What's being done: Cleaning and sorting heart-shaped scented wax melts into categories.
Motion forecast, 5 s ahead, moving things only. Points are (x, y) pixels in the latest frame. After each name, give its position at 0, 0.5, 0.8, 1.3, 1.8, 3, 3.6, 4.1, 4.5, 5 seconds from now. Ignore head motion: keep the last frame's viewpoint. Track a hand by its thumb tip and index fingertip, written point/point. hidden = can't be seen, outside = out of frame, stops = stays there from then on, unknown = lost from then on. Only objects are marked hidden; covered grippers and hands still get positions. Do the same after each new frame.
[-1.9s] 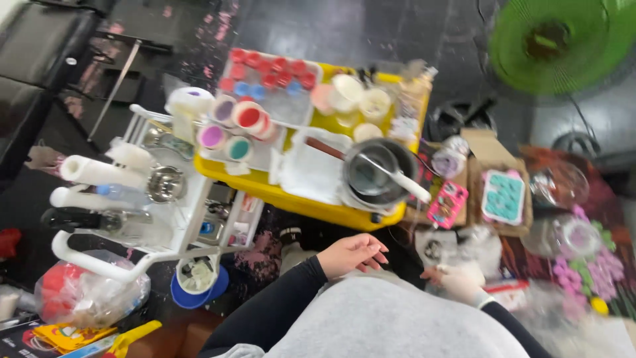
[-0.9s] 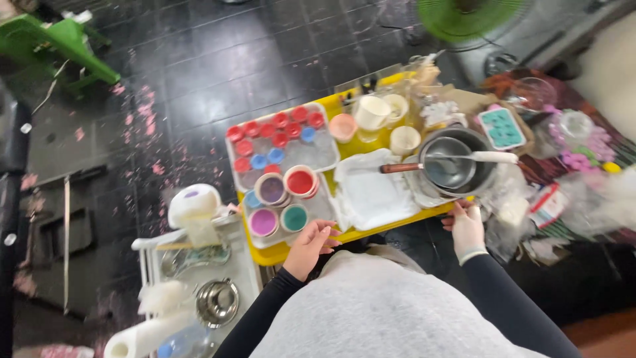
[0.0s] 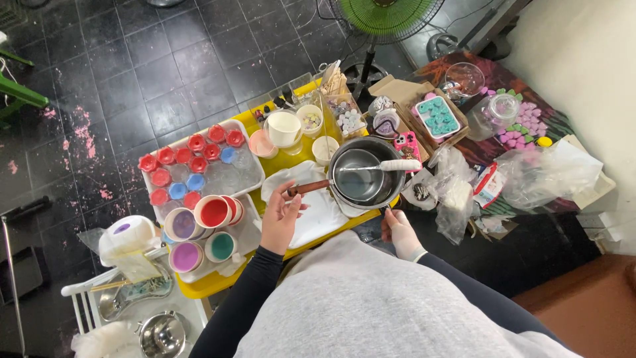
red wax melt in small cup: (236, 138) (236, 138) (236, 138) (236, 138) (236, 138) (194, 142) (231, 253) (275, 223) (269, 226) (269, 226)
small saucepan with wooden handle: (358, 175) (349, 177) (336, 178) (299, 190) (253, 226) (253, 226) (253, 226) (253, 226) (253, 226) (342, 176)
left hand: (297, 200)/(293, 183) (303, 196)/(301, 186) (306, 194)/(303, 185) (293, 203)/(290, 188) (233, 265)/(235, 252) (207, 293)/(211, 281) (214, 278)/(221, 266) (223, 284)/(230, 273) (251, 259)/(259, 251) (309, 188)/(305, 177)
right hand: (389, 210)/(384, 217) (397, 202)/(387, 220) (398, 202)/(392, 209) (414, 209)/(410, 214) (263, 198)/(265, 189) (212, 152)/(212, 131) (246, 264)/(261, 239) (276, 233)/(293, 215) (286, 249)/(309, 239) (386, 169)/(392, 147)

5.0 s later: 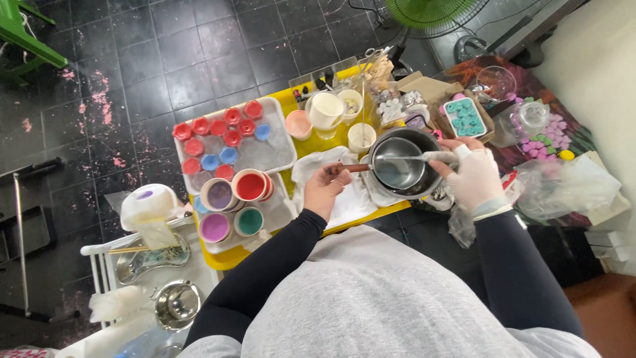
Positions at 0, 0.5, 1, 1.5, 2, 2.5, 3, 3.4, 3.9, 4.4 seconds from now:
metal spatula with white handle: (423, 156) (425, 158) (430, 161) (436, 155) (436, 159) (420, 173) stops
white paper towel roll: (99, 346) (99, 346) (99, 346) (99, 346) (99, 346) (99, 346) (99, 346) (101, 324) outside (239, 191)
left hand: (347, 174)/(342, 164) (350, 132)/(353, 130) (358, 123)/(360, 120) (353, 161)/(347, 152) (336, 189)/(339, 181) (296, 228)/(301, 224) (122, 322)/(112, 323) (89, 338)/(70, 347) outside (216, 273)/(206, 270)
right hand: (434, 164)/(442, 142) (441, 169)/(445, 155) (444, 163)/(448, 152) (439, 164)/(450, 149) (445, 161)/(461, 142) (474, 166)/(490, 162) (257, 238)/(251, 238) (253, 245)/(247, 244) (280, 215)/(280, 221) (261, 196)/(216, 180)

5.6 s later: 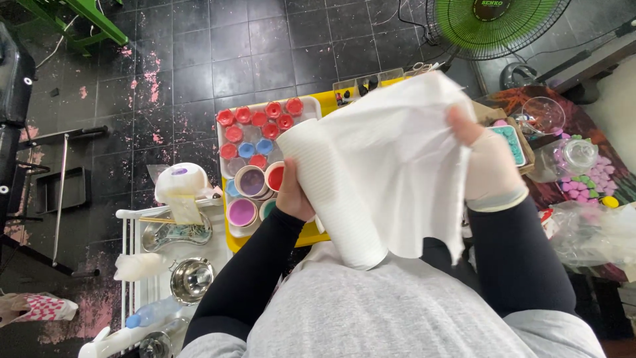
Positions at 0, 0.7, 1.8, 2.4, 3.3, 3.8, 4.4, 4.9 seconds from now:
white paper towel roll: (333, 194) (275, 189) (294, 216) (249, 216) (155, 287) (97, 330) (114, 276) (142, 277)
white paper towel sheet: (402, 159) (380, 215) (342, 174) (339, 162) (403, 188) (323, 222) (305, 242) (294, 247)
left hand: (288, 159)/(325, 149) (276, 236)/(283, 151) (304, 254)/(315, 197) (158, 240)/(173, 177) (55, 356)/(77, 273) outside (84, 281)/(30, 305) (114, 284)/(64, 298)
right hand: (457, 107)/(424, 101) (436, 231)/(433, 224) (331, 236)/(358, 208) (347, 215)/(371, 200) (441, 154)/(448, 158) (351, 197)/(362, 195) (322, 213)/(328, 212) (311, 218)/(318, 217)

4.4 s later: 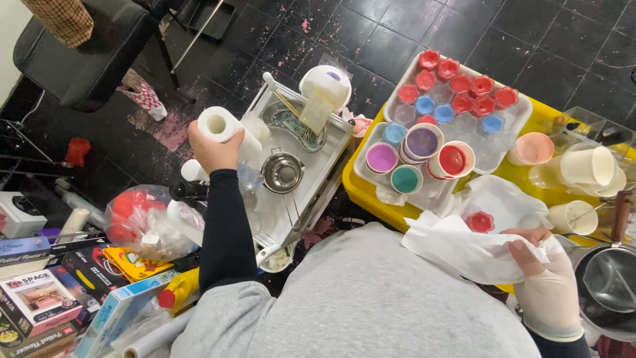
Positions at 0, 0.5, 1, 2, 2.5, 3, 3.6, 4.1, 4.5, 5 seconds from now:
white paper towel roll: (229, 132) (238, 146) (219, 152) stops
white paper towel sheet: (467, 251) (451, 245) (460, 249) (554, 257) (578, 248) (578, 263) (554, 232) (553, 243) (542, 254) (564, 245)
left hand: (242, 129)/(201, 118) (244, 143)/(207, 126) (274, 126)/(226, 110) (502, 207)/(499, 203) (486, 200)/(502, 185) (522, 237)/(536, 223) (490, 173)/(500, 168) (488, 217)/(500, 190) (465, 191)/(479, 204) (526, 182)/(535, 187)
right hand: (518, 243)/(523, 246) (499, 238)/(506, 242) (508, 240)/(511, 239) (606, 282)/(635, 258) (627, 274)/(607, 240) outside/(631, 230) outside/(600, 232) (607, 284)/(601, 254) (619, 302)/(620, 305) (634, 333)/(617, 293)

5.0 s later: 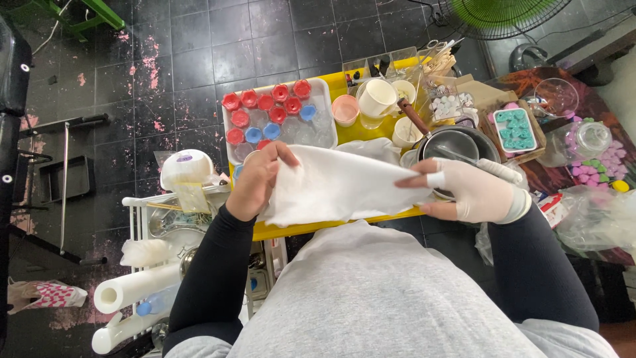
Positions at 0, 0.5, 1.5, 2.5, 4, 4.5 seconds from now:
red wax melt in small cup: (357, 184) (357, 184) (357, 184) (357, 184) (372, 206) (377, 218)
white paper towel sheet: (340, 186) (349, 188) (367, 207) (415, 215) (387, 183) (389, 193)
left hand: (278, 165)/(291, 162) (338, 180)/(349, 137) (328, 198)/(347, 203) (369, 218)/(368, 191) (375, 222)/(376, 184) (391, 228)/(377, 188)
right hand: (424, 209)/(399, 189) (375, 209)/(366, 199) (398, 172)/(377, 152) (425, 205)/(426, 204) (384, 217)/(355, 176) (388, 211)/(367, 198)

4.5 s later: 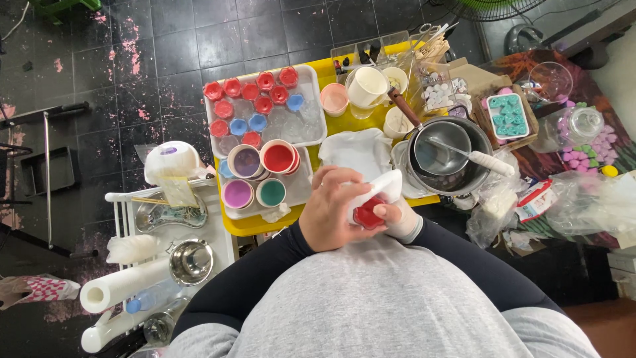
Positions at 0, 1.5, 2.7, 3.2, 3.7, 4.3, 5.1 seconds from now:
red wax melt in small cup: (370, 212) hidden (368, 188) (346, 154) (340, 152) (332, 149) (332, 149)
red wax melt in small cup: (287, 77) (287, 77) (287, 77) (287, 77) (287, 77) (299, 74) (315, 71)
white paper towel sheet: (381, 189) (359, 191) (392, 196) (404, 211) (403, 213) (383, 216) (382, 202)
left hand: (381, 226)/(366, 187) (342, 170)/(342, 141) (381, 201)/(367, 170) (349, 164)/(345, 133) (347, 156)/(348, 133) (294, 76)/(290, 66) (322, 87)/(310, 39)
right hand: (379, 208)/(359, 194) (353, 203)/(352, 186) (396, 184)/(377, 179) (410, 206)/(391, 199) (409, 213)/(399, 205) (384, 216)/(370, 209) (388, 201)/(381, 203)

